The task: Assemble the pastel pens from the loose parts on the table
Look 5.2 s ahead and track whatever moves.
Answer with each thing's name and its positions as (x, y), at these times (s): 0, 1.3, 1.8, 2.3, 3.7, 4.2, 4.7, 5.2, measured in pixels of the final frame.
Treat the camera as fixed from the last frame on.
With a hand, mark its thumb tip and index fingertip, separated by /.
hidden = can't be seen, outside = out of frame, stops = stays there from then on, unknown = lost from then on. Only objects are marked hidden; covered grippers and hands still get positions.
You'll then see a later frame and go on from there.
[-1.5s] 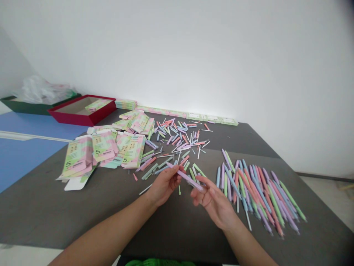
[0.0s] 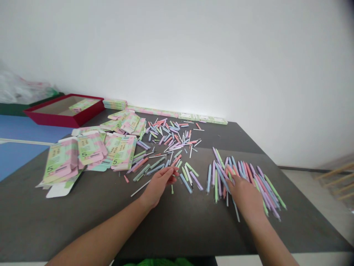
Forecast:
green pen barrel: (192, 169) (179, 169) (172, 170) (169, 167) (159, 166) (160, 166) (164, 168) (166, 169)
small green pen clicker: (172, 189) (172, 189) (172, 189) (172, 189) (167, 179) (172, 177) (177, 176) (179, 177)
left hand: (174, 170)/(178, 170) (180, 175)/(184, 175) (174, 168)/(175, 168) (172, 166)/(171, 168) (170, 165)/(169, 170) (171, 166)/(170, 170) (174, 169)/(172, 176) (177, 171)/(175, 178)
right hand: (229, 180)/(232, 179) (177, 180)/(176, 185) (199, 179)/(198, 176) (181, 179)/(182, 181) (186, 177)/(184, 179) (182, 181)/(182, 183) (183, 183)/(182, 187) (184, 183)/(182, 185)

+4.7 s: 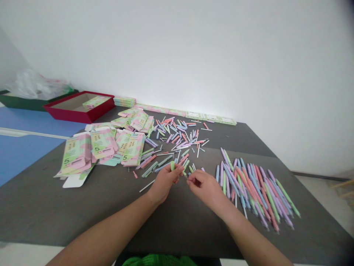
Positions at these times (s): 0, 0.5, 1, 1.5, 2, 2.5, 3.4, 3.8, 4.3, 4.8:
green pen barrel: (173, 166) (174, 167) (178, 171) (180, 173) (174, 168) (180, 177) (184, 181) (185, 180) (179, 174) (182, 172)
left hand: (183, 167)/(181, 174) (185, 170)/(184, 176) (189, 174)/(188, 178) (191, 176)/(193, 177) (186, 170)/(187, 172) (189, 179)/(190, 178) (193, 184)/(195, 184) (193, 184)/(196, 182) (178, 164)/(184, 164) (191, 177)/(192, 171)
right hand: (191, 182)/(190, 186) (193, 181)/(190, 184) (193, 179)/(191, 180) (189, 181)/(187, 180) (192, 181)/(191, 177) (204, 178)/(197, 178) (194, 177)/(190, 174) (192, 179)/(189, 185) (199, 172)/(196, 173) (197, 174)/(193, 174)

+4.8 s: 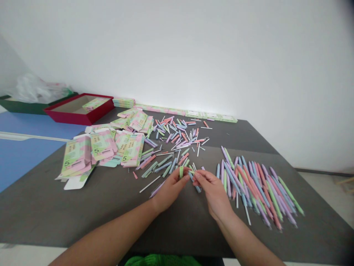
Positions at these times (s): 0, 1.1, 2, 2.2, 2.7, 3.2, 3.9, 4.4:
green pen barrel: (181, 172) (183, 176) (179, 171) (180, 172) (181, 174) (184, 177) stops
left hand: (190, 176)/(192, 171) (193, 182)/(192, 188) (192, 177)/(189, 179) (192, 178)/(191, 177) (191, 177)/(191, 182) (194, 184)/(192, 186) (195, 187)/(197, 187) (193, 182)/(197, 179)
right hand: (196, 174)/(193, 174) (190, 188)/(186, 176) (192, 183)/(187, 185) (191, 182)/(188, 184) (190, 182)/(185, 181) (193, 184)/(186, 176) (193, 176)/(189, 172) (200, 177)/(196, 171)

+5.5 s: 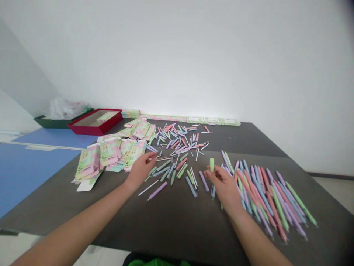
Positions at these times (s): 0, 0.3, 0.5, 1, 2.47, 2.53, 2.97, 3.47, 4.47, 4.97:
green pen barrel: (212, 166) (221, 165) (221, 166) (218, 166) (216, 167) (216, 168) (216, 172) (212, 170) (201, 176) (207, 170)
white ink refill: hidden hidden hidden hidden hidden hidden hidden hidden (191, 165) (203, 159)
left hand: (157, 159)/(157, 154) (159, 156)/(159, 153) (164, 150)/(164, 149) (157, 140)/(158, 140) (169, 135)/(167, 134) (170, 135)/(167, 134) (171, 136)/(167, 135) (176, 136)/(175, 139) (198, 170)/(200, 166) (180, 165)/(183, 161)
right hand: (208, 172)/(206, 168) (216, 172)/(214, 168) (216, 172)/(214, 168) (214, 172)/(212, 169) (212, 172)/(211, 170) (213, 172)/(210, 170) (212, 176)/(210, 174) (210, 175)/(207, 172) (202, 179)/(198, 177) (207, 175)/(204, 173)

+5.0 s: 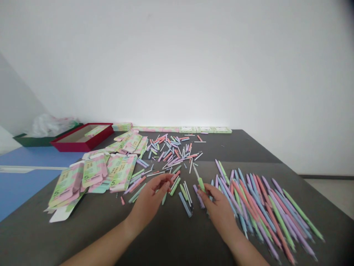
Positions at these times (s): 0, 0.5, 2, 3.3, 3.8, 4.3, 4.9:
green pen barrel: (201, 185) (212, 181) (207, 183) (208, 183) (197, 189) (194, 190) (194, 190)
white ink refill: (196, 172) (211, 166) (204, 169) (204, 168) (191, 176) (187, 178) (187, 178)
left hand: (171, 182)/(174, 176) (165, 184)/(170, 180) (155, 157)/(155, 159) (161, 156)/(160, 153) (170, 159)/(175, 164) (180, 166)/(183, 169) (181, 166)/(184, 169)
right hand: (202, 191)/(198, 188) (207, 189)/(206, 183) (203, 190)/(202, 184) (204, 189)/(203, 184) (196, 196)/(194, 194) (194, 197)/(192, 200) (195, 197)/(193, 200)

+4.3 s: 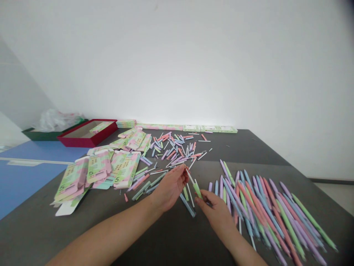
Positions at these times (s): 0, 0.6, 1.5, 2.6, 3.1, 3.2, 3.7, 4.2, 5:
white ink refill: (191, 178) (191, 178) (192, 180) (197, 173) (196, 173) (195, 175) (186, 186) (183, 186) hidden
green pen tip section: hidden hidden hidden hidden (164, 148) (163, 156) (164, 177) (166, 179) (183, 191)
left hand: (184, 166)/(188, 169) (185, 166)/(188, 169) (189, 174)/(189, 176) (158, 151)/(159, 153) (163, 150)/(163, 149) (164, 156)/(165, 155) (166, 178)/(169, 177) (172, 182)/(174, 181) (177, 188)/(178, 188)
right hand: (198, 198)/(195, 201) (198, 198)/(196, 201) (196, 199)/(192, 199) (200, 194)/(197, 192) (201, 195)/(198, 192) (201, 195)/(197, 192) (196, 203)/(191, 200) (198, 201)/(193, 198) (199, 201)/(194, 196)

